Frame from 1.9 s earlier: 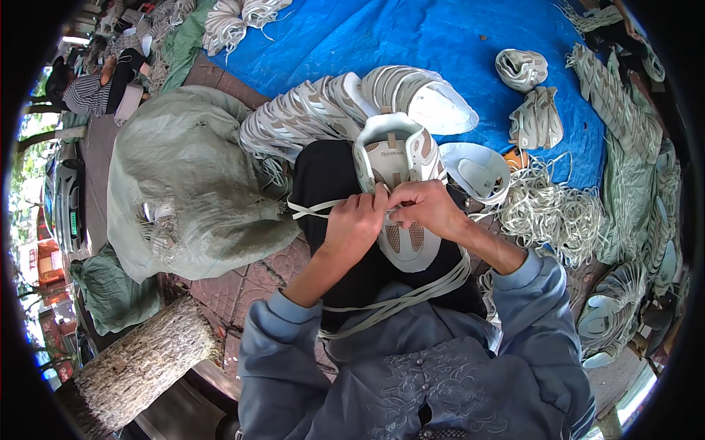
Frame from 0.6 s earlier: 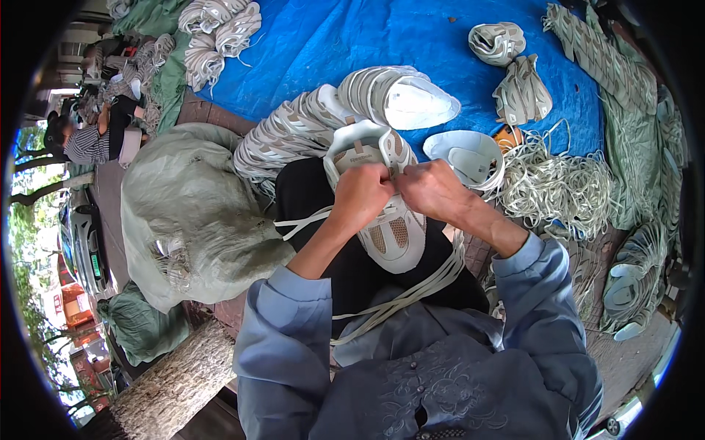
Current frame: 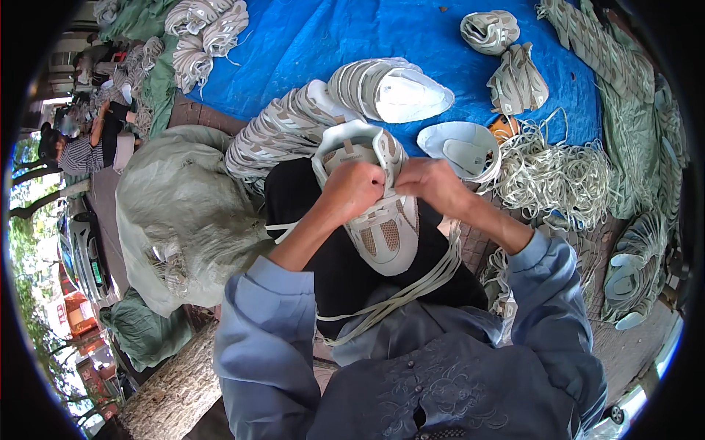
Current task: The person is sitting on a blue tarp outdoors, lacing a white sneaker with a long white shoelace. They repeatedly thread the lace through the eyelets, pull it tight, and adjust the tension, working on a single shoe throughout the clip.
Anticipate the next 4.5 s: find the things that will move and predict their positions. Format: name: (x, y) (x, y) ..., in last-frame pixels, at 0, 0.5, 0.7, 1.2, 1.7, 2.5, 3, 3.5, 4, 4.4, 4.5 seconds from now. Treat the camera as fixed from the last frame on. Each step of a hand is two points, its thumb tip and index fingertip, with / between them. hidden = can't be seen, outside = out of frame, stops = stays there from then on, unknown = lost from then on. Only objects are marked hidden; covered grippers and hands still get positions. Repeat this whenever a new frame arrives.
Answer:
white and tan sneaker upper: (370, 196) (369, 195) (383, 184) (390, 188) (387, 185) (381, 187) (378, 186) (378, 185) (377, 186) (373, 188) (370, 189)
long white shoelace: (383, 196) (346, 197) (332, 205) (365, 186) (365, 187) (366, 186) (366, 184) (366, 183) (368, 186) (362, 186) (361, 186)
left hand: (379, 186)/(379, 188) (283, 168)/(284, 162) (293, 173)/(295, 164) (163, 216)/(162, 214) (351, 214)/(351, 199) (354, 212)/(350, 194) (335, 199)/(339, 187) (343, 196)/(343, 184) (345, 179)/(342, 178) (326, 180)/(326, 175) (309, 184)/(312, 178)
right hand: (401, 191)/(401, 187) (378, 197)/(380, 187) (340, 206)/(340, 202) (526, 42)/(532, 48) (386, 172)/(373, 169) (409, 135)/(402, 131) (423, 115)/(419, 111) (458, 84)/(450, 77) (413, 195)/(410, 193) (403, 187)/(397, 180) (405, 185)/(398, 178)

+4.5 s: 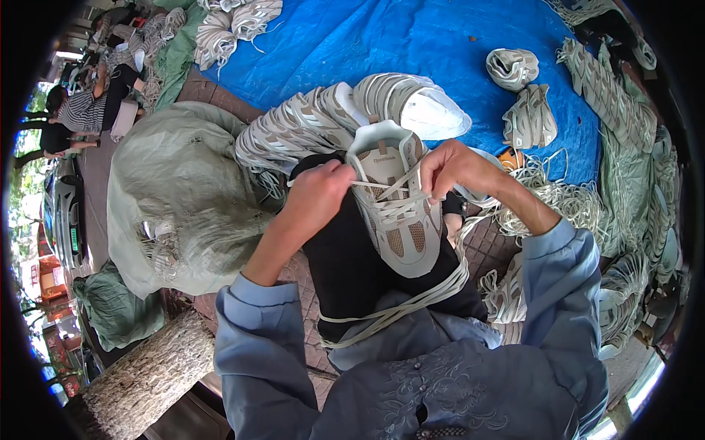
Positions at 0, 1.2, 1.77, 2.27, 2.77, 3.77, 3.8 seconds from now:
long white shoelace: (394, 194) (392, 193) (399, 191) (397, 194) (390, 196) (400, 208) (401, 210)
left hand: (340, 182)/(345, 177) (185, 171)/(190, 162) (153, 235)/(154, 230) (163, 202)/(164, 196) (312, 200)/(318, 191) (396, 211)/(394, 207) (394, 209)/(392, 205)
right hand: (437, 199)/(431, 191) (475, 122)/(470, 114) (551, 83)/(544, 76) (446, 182)/(440, 170) (417, 200)/(409, 195) (413, 207)/(405, 198) (416, 207)/(407, 198)

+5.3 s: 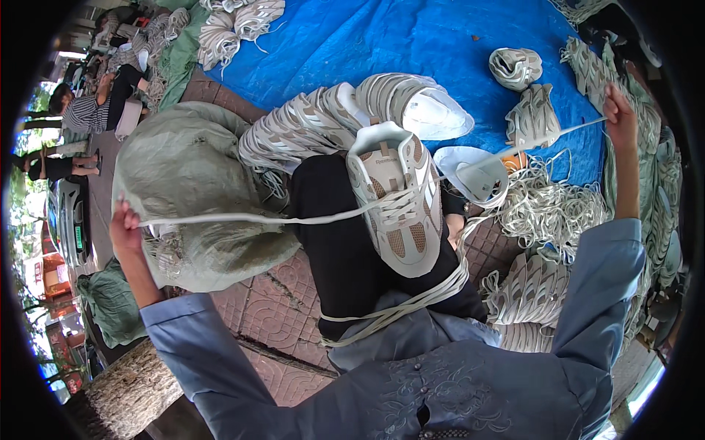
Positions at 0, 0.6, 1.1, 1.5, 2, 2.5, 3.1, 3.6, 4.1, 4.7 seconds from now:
left hand: (116, 205)/(120, 195) (114, 238)/(116, 234) (192, 189)/(194, 183) (356, 195)/(355, 196) (360, 199)/(356, 198) (360, 198)/(356, 198) (373, 209)/(372, 203) (375, 196)/(366, 197) (383, 179)/(381, 177) (390, 179)/(388, 180)
right hand: (612, 89)/(602, 79) (638, 89)/(631, 81) (601, 97)/(596, 92) (400, 183)/(402, 181) (390, 204)/(391, 203) (388, 204)/(387, 201) (386, 209)/(387, 208) (397, 194)/(395, 191) (417, 183)/(412, 179) (417, 190)/(418, 184)

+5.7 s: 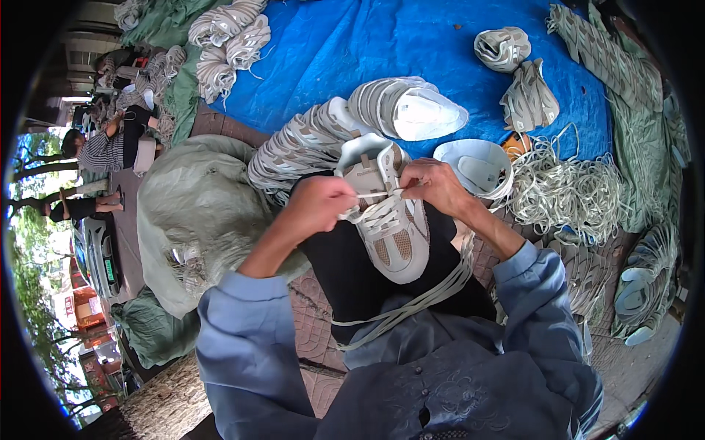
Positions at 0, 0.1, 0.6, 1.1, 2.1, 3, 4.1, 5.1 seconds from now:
white and tan sneaker upper: (386, 208) (390, 203) (402, 200) (402, 200) (399, 201) (397, 200) (394, 199) (389, 203)
long white shoelace: (380, 206) (380, 200) (372, 199) (386, 193) (383, 201) (390, 194) stops
left hand: (347, 198)/(348, 201) (300, 198)/(306, 200) (215, 199)/(215, 194) (180, 223)/(180, 223) (360, 206)/(357, 208) (356, 194)/(355, 190) (369, 179)/(369, 178) (297, 178)/(296, 169)
right hand: (408, 195)/(410, 187) (413, 189)/(413, 181) (445, 95)/(439, 104) (571, 63)/(563, 62) (397, 184)/(390, 183) (427, 159)/(420, 152) (419, 200)/(418, 195) (427, 150)/(419, 144)

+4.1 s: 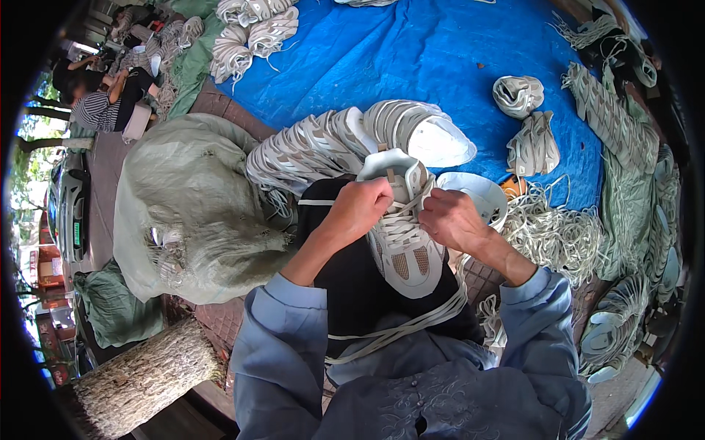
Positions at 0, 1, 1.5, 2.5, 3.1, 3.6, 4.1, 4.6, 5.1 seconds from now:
long white shoelace: (401, 218) (398, 216) (397, 214) (385, 229) (396, 224) (401, 226) stops
left hand: (386, 199)/(385, 198) (313, 183)/(314, 174) (379, 175)/(386, 183) (107, 227)/(109, 224) (254, 192)/(256, 187) (379, 209)/(379, 209) (389, 212)/(390, 209) (387, 212)/(388, 211) (381, 214)/(383, 211)
right hand: (429, 227)/(430, 222) (437, 180)/(430, 173) (435, 144)/(429, 131) (621, 77)/(609, 63) (609, 116)/(600, 105) (408, 212)/(408, 209) (421, 211)/(426, 211) (420, 212)/(421, 210) (408, 218)/(408, 215)

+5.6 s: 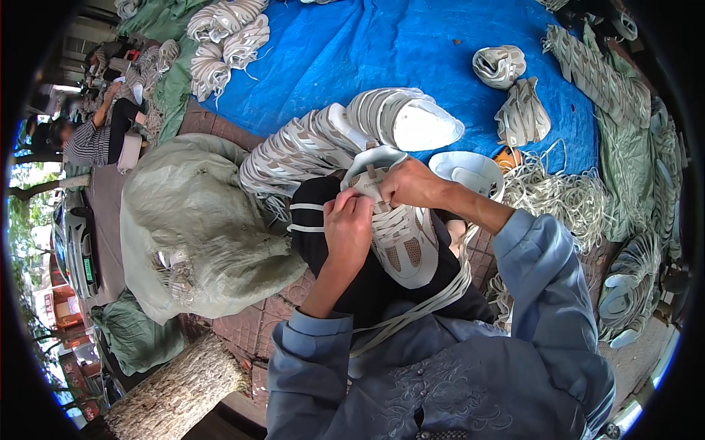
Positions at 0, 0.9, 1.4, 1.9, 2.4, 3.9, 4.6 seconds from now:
left hand: (370, 206)/(370, 204) (366, 210)/(367, 209) (367, 210)/(368, 209) (375, 204)/(379, 201) (380, 206)/(384, 202) (391, 234)/(393, 214) (395, 237)/(395, 214)
right hand: (394, 197)/(392, 197) (386, 203)/(383, 202) (390, 209)/(389, 204) (393, 210)/(394, 203) (395, 211)/(398, 204) (390, 208)/(386, 199) (409, 195)/(410, 188)

